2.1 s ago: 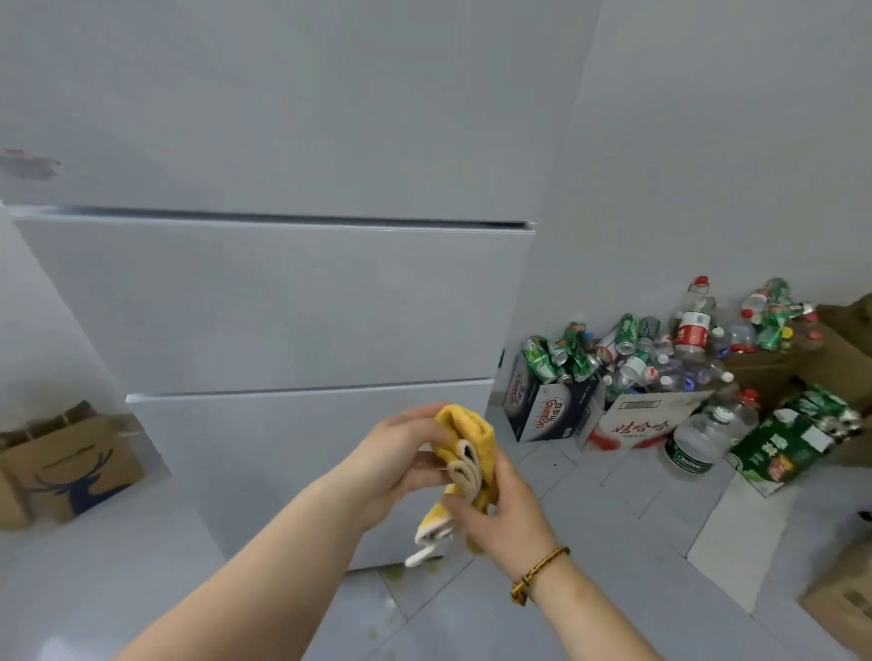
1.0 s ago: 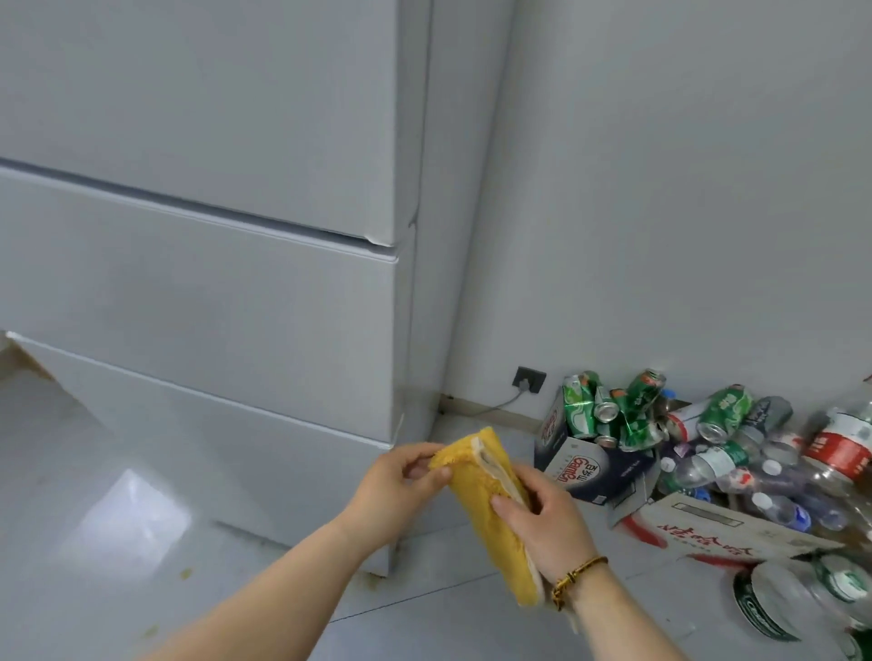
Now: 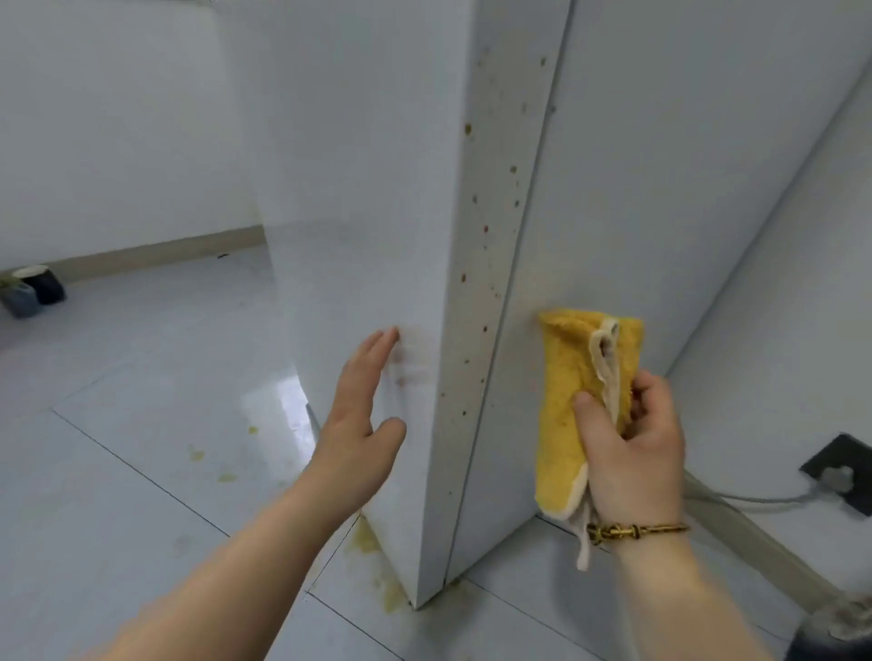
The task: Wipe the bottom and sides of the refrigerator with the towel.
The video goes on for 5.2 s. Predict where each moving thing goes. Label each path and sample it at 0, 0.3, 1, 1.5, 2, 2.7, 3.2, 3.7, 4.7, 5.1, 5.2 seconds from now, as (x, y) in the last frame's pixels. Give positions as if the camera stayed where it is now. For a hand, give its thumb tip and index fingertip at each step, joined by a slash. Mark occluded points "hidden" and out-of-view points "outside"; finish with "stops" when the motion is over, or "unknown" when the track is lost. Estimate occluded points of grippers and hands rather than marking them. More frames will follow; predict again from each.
yellow towel: (583, 402) (516, 411) outside outside outside outside (526, 134) (523, 209) (498, 340) (471, 428) (474, 431)
left hand: (387, 411)/(406, 320) (393, 435)/(412, 342) (406, 323)/(436, 229) (391, 341)/(425, 231) (401, 348)/(418, 226) (391, 356)/(423, 237) (396, 363)/(423, 250) (388, 432)/(407, 313) (388, 481)/(409, 359) (394, 481)/(408, 372) (395, 480)/(408, 373)
right hand: (567, 387)/(591, 376) (499, 410)/(515, 372) (648, 46)/outside (646, 68)/outside outside (605, 56)/outside (565, 181)/(551, 65) (551, 200)/(537, 156) (502, 353)/(521, 303) (472, 447)/(471, 399) (485, 448)/(473, 402)

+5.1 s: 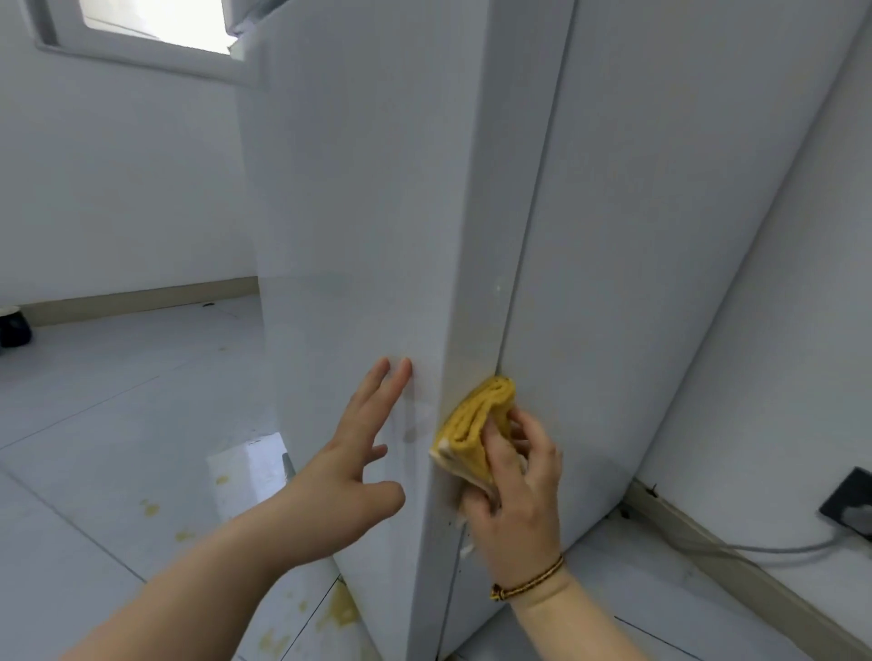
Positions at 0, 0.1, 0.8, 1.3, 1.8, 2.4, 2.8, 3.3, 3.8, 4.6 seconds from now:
yellow towel: (477, 433) (479, 437) (466, 445) (453, 523) (467, 535) (430, 582) (432, 547) (494, 533) (459, 581) (415, 622)
left hand: (391, 488)/(412, 352) (392, 486)/(411, 353) (398, 590)/(410, 466) (394, 595)/(400, 495) (397, 619)/(408, 505) (400, 620)/(407, 511) (386, 633)/(406, 510) (388, 634)/(404, 510) (385, 639)/(405, 514) (388, 644)/(401, 540)
right hand: (477, 458)/(477, 397) (492, 460)/(479, 401) (493, 453)/(471, 406) (471, 536)/(450, 491) (470, 561)/(473, 506) (437, 596)/(428, 549) (446, 561)/(441, 517) (491, 566)/(506, 502) (460, 606)/(474, 548) (417, 659)/(428, 594)

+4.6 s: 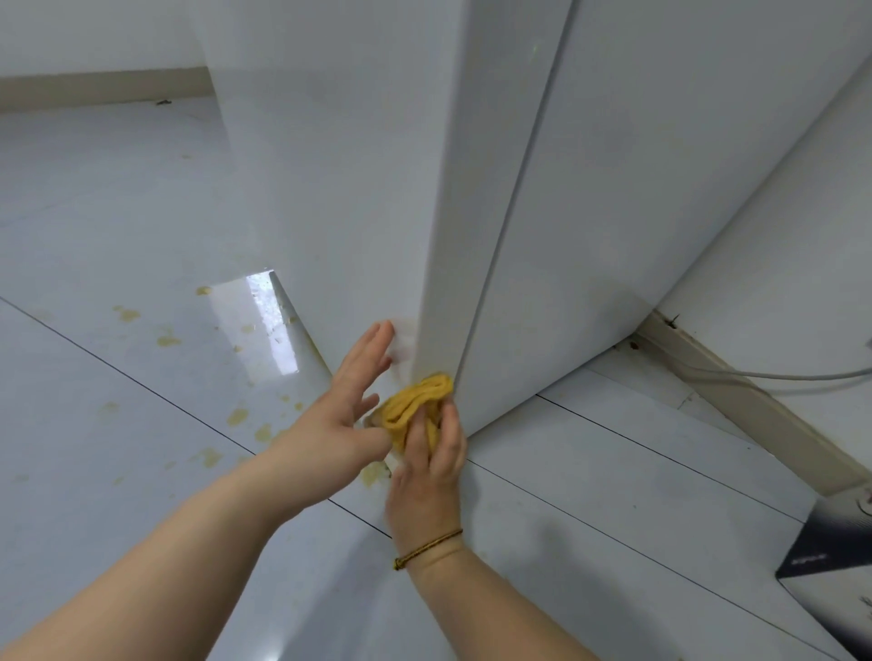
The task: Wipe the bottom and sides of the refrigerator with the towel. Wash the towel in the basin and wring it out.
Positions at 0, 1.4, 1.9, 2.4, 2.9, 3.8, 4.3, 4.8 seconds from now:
yellow towel: (413, 413) hidden hidden (401, 522) (292, 454) hidden hidden hidden
left hand: (380, 429)/(396, 316) (389, 475)/(402, 347) (380, 475)/(402, 347) (373, 454)/(405, 361) (280, 380)/(309, 400) unknown

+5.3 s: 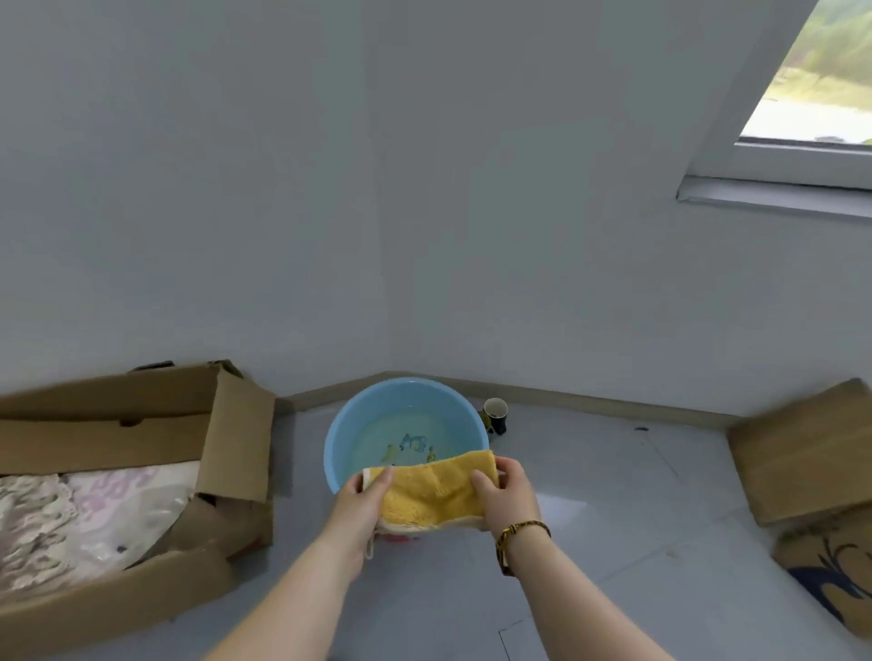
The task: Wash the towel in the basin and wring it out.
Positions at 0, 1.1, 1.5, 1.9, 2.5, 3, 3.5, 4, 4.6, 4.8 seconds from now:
yellow towel: (431, 493) (407, 468) (395, 438) (396, 442) (401, 455) (400, 452) (396, 447) (399, 442) (393, 436) (393, 457)
left hand: (392, 462)/(395, 467) (388, 451)/(383, 454) (387, 426)/(389, 431) (389, 422)/(398, 431) (395, 444)/(389, 447) (386, 435)/(383, 440) (388, 422)/(392, 429) (376, 416)/(383, 423) (371, 408)/(399, 425) (394, 446)/(416, 453)
right hand: (475, 465)/(482, 451) (423, 454)/(428, 449) (388, 435)/(393, 433) (397, 426)/(400, 439) (409, 450)/(418, 445) (416, 441)/(416, 437) (397, 433)/(401, 444) (412, 431)/(411, 435) (404, 429)/(406, 435) (398, 436)/(394, 430)

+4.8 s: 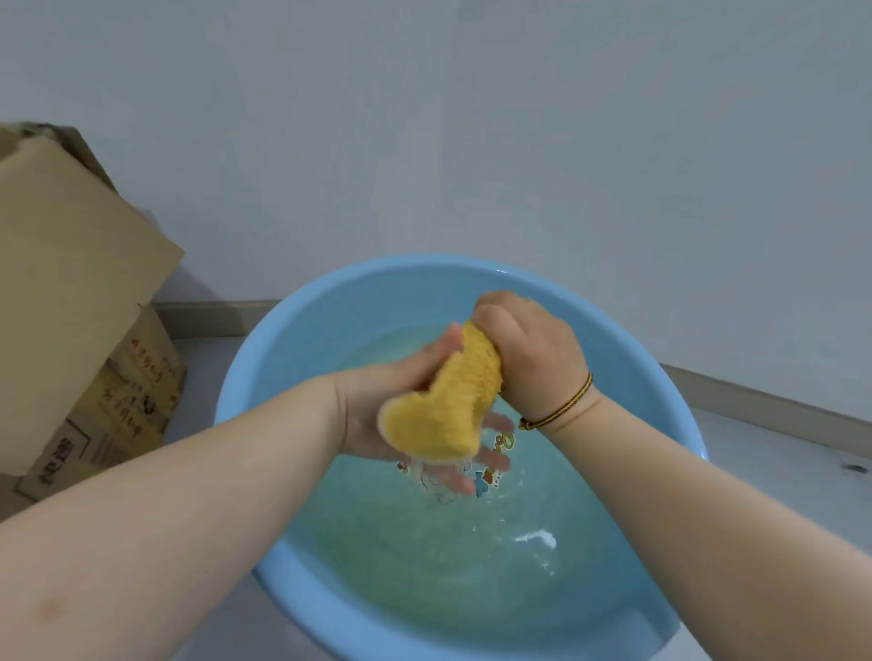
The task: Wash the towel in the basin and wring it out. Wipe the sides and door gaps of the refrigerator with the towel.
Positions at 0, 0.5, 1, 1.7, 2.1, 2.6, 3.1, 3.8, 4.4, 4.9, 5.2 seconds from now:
yellow towel: (451, 395) (462, 395) (475, 396) (477, 417) (470, 395) (486, 369) (490, 370) (620, 74) hidden hidden hidden
left hand: (482, 332)/(524, 399) (436, 403)/(446, 382) (474, 434)/(471, 376) (503, 480)/(476, 461) (435, 376)/(449, 373) (464, 350)/(467, 339) (466, 355)/(467, 349) (640, 64)/outside unknown
right hand: (471, 339)/(461, 320) (461, 404)/(479, 410) (461, 423)/(490, 415) (495, 349)/(466, 340) (470, 407)/(486, 413) (476, 410)/(489, 395) (479, 411)/(498, 396) (634, 132)/(648, 153) unknown

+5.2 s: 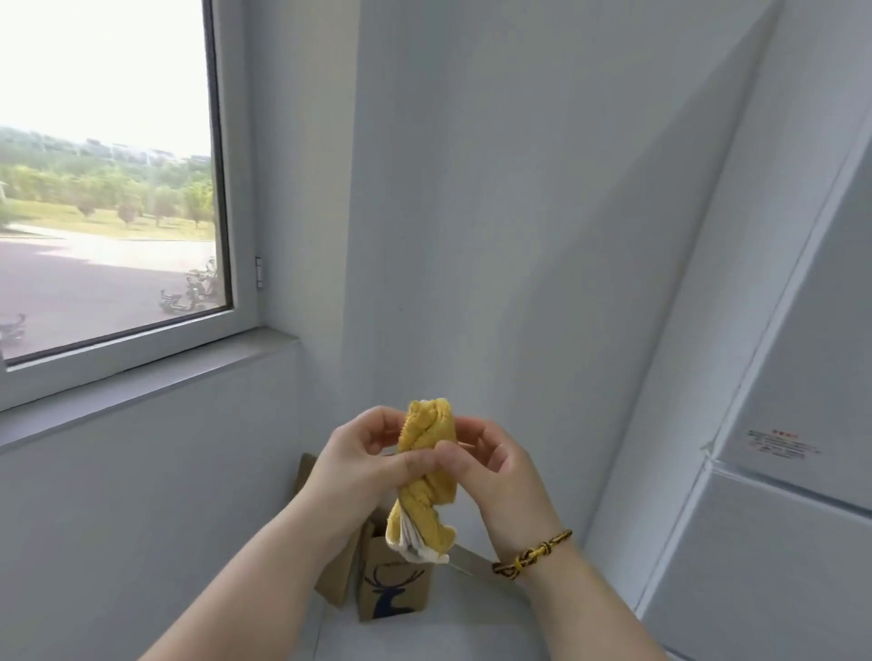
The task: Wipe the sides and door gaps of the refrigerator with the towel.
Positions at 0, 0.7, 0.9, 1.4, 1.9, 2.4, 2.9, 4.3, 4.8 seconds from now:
yellow towel: (425, 474) (464, 355) (504, 375) (615, 338) (737, 121) outside outside outside outside
left hand: (463, 467)/(432, 439) (472, 331)/(464, 336) (504, 338)/(508, 344) (628, 298)/(641, 302) (753, 75)/(727, 78) outside outside outside outside
right hand: (427, 440)/(432, 424) (488, 356)/(487, 344) (534, 349)/(527, 347) (680, 284)/(665, 267) outside outside outside outside outside

